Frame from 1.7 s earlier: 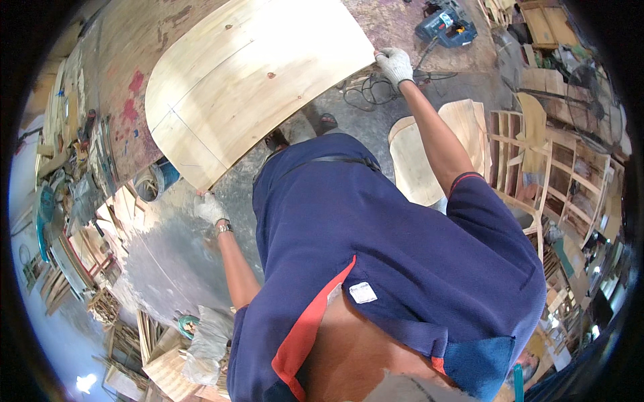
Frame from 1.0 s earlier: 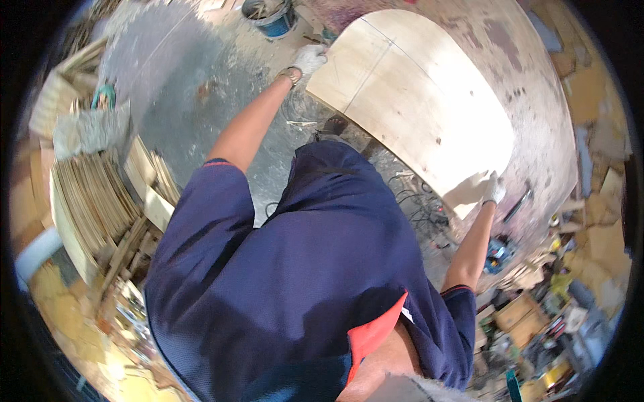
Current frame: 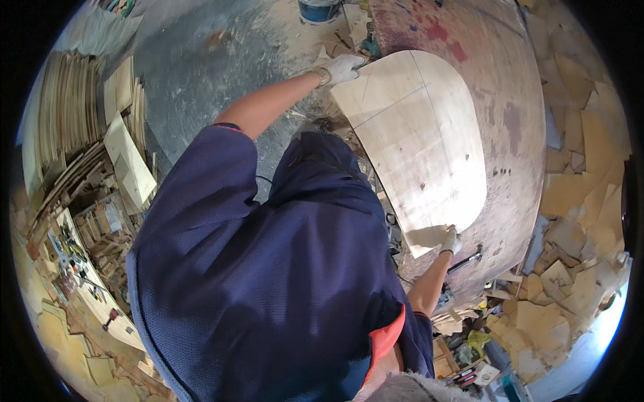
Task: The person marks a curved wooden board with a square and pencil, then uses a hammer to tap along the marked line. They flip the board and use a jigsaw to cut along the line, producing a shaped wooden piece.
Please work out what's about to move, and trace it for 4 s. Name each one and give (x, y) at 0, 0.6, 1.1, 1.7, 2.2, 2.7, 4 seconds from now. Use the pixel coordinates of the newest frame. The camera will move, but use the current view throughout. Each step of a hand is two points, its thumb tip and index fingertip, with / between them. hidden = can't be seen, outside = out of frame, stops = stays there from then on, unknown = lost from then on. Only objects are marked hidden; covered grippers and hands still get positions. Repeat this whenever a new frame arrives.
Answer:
stack of rounded plywood boards: (421, 144) (415, 142) (418, 152) (414, 155) (415, 158) (418, 159) (431, 177)
left hand: (356, 73)/(365, 64) (325, 92)/(334, 80) (316, 83)/(334, 73) (310, 76)/(325, 69) (312, 75)/(328, 66) (319, 74)/(325, 63) (419, 187)/(442, 182)
right hand: (452, 225)/(448, 233) (406, 255)/(409, 254) (405, 252)/(408, 252) (401, 251)/(404, 251) (405, 253)/(406, 249) (405, 251)/(407, 251) (450, 251)/(450, 251)

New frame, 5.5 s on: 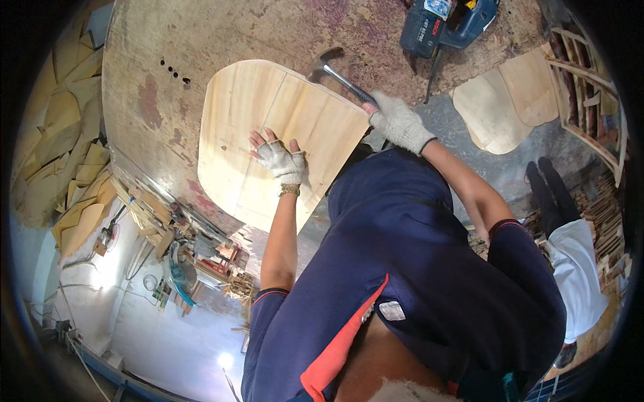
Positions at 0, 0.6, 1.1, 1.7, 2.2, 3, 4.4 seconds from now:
stack of rounded plywood boards: (274, 139) (274, 137) (271, 139) (268, 157) (267, 149) (273, 151) (275, 155)
claw hammer: (347, 83) (355, 84) (311, 60) (333, 51) stops
left hand: (292, 140)/(265, 127) (295, 138)/(266, 125) (297, 135)/(269, 122) (298, 116)/(270, 107) (297, 204)/(308, 202) (287, 206)/(290, 193) (293, 218)/(279, 219)
right hand: (366, 103)/(373, 99) (374, 108)/(382, 107) (333, 73)/(342, 73) (365, 82)/(369, 72) (371, 38)/(378, 44) (390, 65)/(385, 61) (370, 69)/(375, 70)

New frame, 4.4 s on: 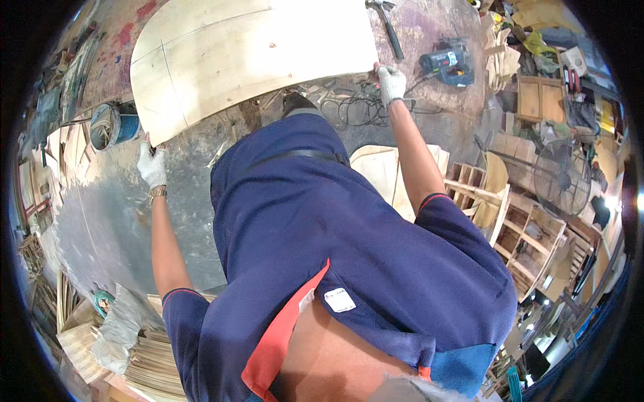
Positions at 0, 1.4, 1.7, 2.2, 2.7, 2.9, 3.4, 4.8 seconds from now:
stack of rounded plywood boards: (252, 45) (250, 47) (252, 47) (267, 32) (281, 29) (283, 30) (280, 32) (222, 49)
claw hammer: (388, 28) (388, 28) (388, 28) (380, 19) (356, 101) (332, 103) (326, 95) (176, 193)
left hand: (160, 144)/(147, 131) (159, 139)/(149, 130) (169, 139)/(149, 128) (299, 97)/(320, 57) (290, 91)/(319, 56) (293, 88)/(322, 53) (297, 83)/(325, 52) (204, 118)/(210, 117)
right hand: (376, 63)/(373, 69) (377, 62)/(376, 64) (381, 59)/(380, 64) (372, 26)/(379, 26) (347, 101)/(331, 100) (330, 100)/(315, 95) (324, 95)/(309, 91) (181, 181)/(171, 179)

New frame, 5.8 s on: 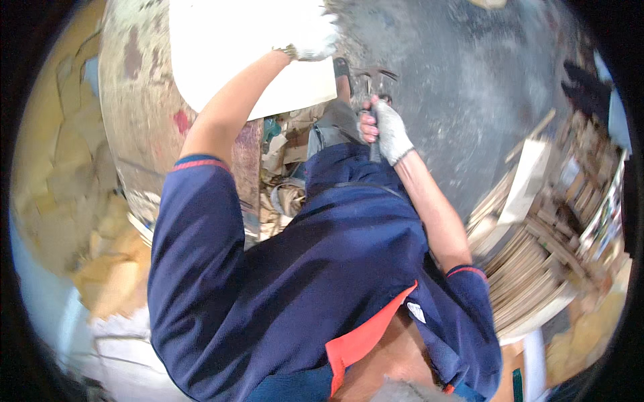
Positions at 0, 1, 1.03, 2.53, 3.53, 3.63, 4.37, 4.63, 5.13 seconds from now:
stack of rounded plywood boards: (247, 45) (260, 20) (260, 19) outside (276, 31) (285, 46) (295, 78) (295, 75) (292, 36)
claw hammer: (371, 104) outside outside outside outside outside outside outside hidden
left hand: (330, 47)/(333, 39) (269, 101)/(290, 91) (269, 103)/(292, 91) unknown
right hand: (375, 96)/(367, 106) outside outside outside outside outside outside outside outside

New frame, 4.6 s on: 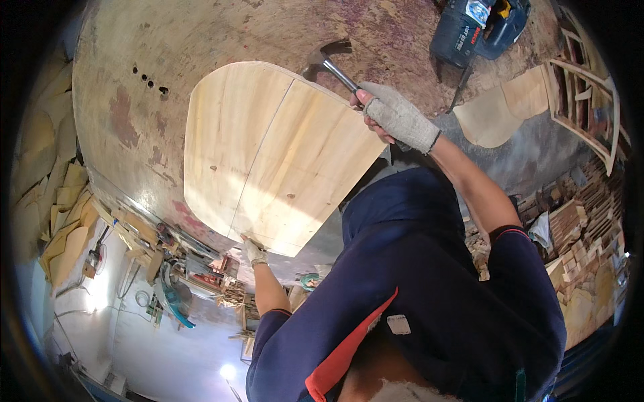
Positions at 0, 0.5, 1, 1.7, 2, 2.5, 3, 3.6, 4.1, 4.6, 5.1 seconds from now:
stack of rounded plywood boards: (272, 156) (281, 141) (259, 191) (263, 206) (260, 211) (260, 211) (259, 202) (257, 180) (256, 177) (259, 175) (258, 172)
claw hammer: (347, 82) (320, 48) (210, 218) (189, 223) (186, 218) (187, 221) (187, 221) (197, 234) stops
left hand: (239, 232)/(247, 232) (250, 215)/(253, 225) (271, 221)/(279, 215) (301, 239)/(310, 228) (297, 240)/(309, 238) (299, 237)/(303, 230) (304, 232)/(301, 221) (302, 220)/(294, 211) (290, 223)/(283, 219) (287, 220)/(282, 216) (287, 214)/(281, 212)
right hand: (358, 93)/(355, 108) (347, 55)/(345, 35) (236, 196)/(226, 181) (190, 208)/(188, 205) (189, 202)/(185, 198) (189, 207)/(186, 202) (191, 206)/(188, 201) (261, 196)/(241, 194) (299, 196)/(279, 189) (313, 191)/(288, 189) (314, 192)/(290, 185)

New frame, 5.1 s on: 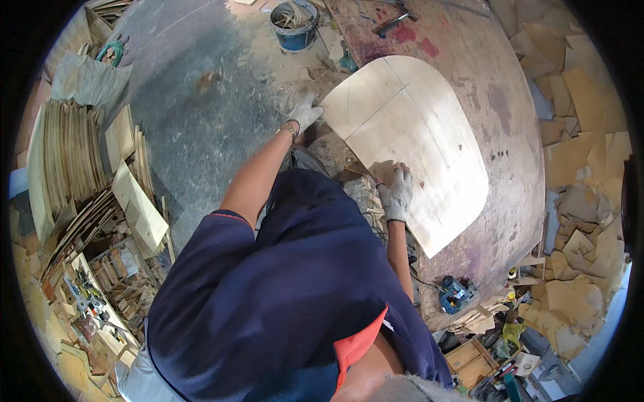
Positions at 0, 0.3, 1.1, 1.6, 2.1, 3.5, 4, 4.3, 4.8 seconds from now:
green pneumatic nail gun: (347, 62) (347, 62) (347, 62) (340, 78) (274, 73) (472, 230) (467, 224) (467, 223) (439, 146)
left hand: (325, 110)/(318, 98) (330, 115)/(323, 104) (335, 92)/(333, 83) (340, 92)/(339, 88) (274, 95)/(269, 99) (345, 141)/(344, 149) (345, 142)/(343, 146) (346, 142)/(346, 147) (345, 138)/(339, 135)
right hand: (378, 178)/(395, 164) (378, 176)/(395, 166) (321, 252)/(335, 260) (245, 277)/(253, 285) (338, 180)/(351, 180) (445, 232)/(450, 235) (444, 225)/(448, 227) (441, 224)/(446, 226) (404, 161)/(409, 160)

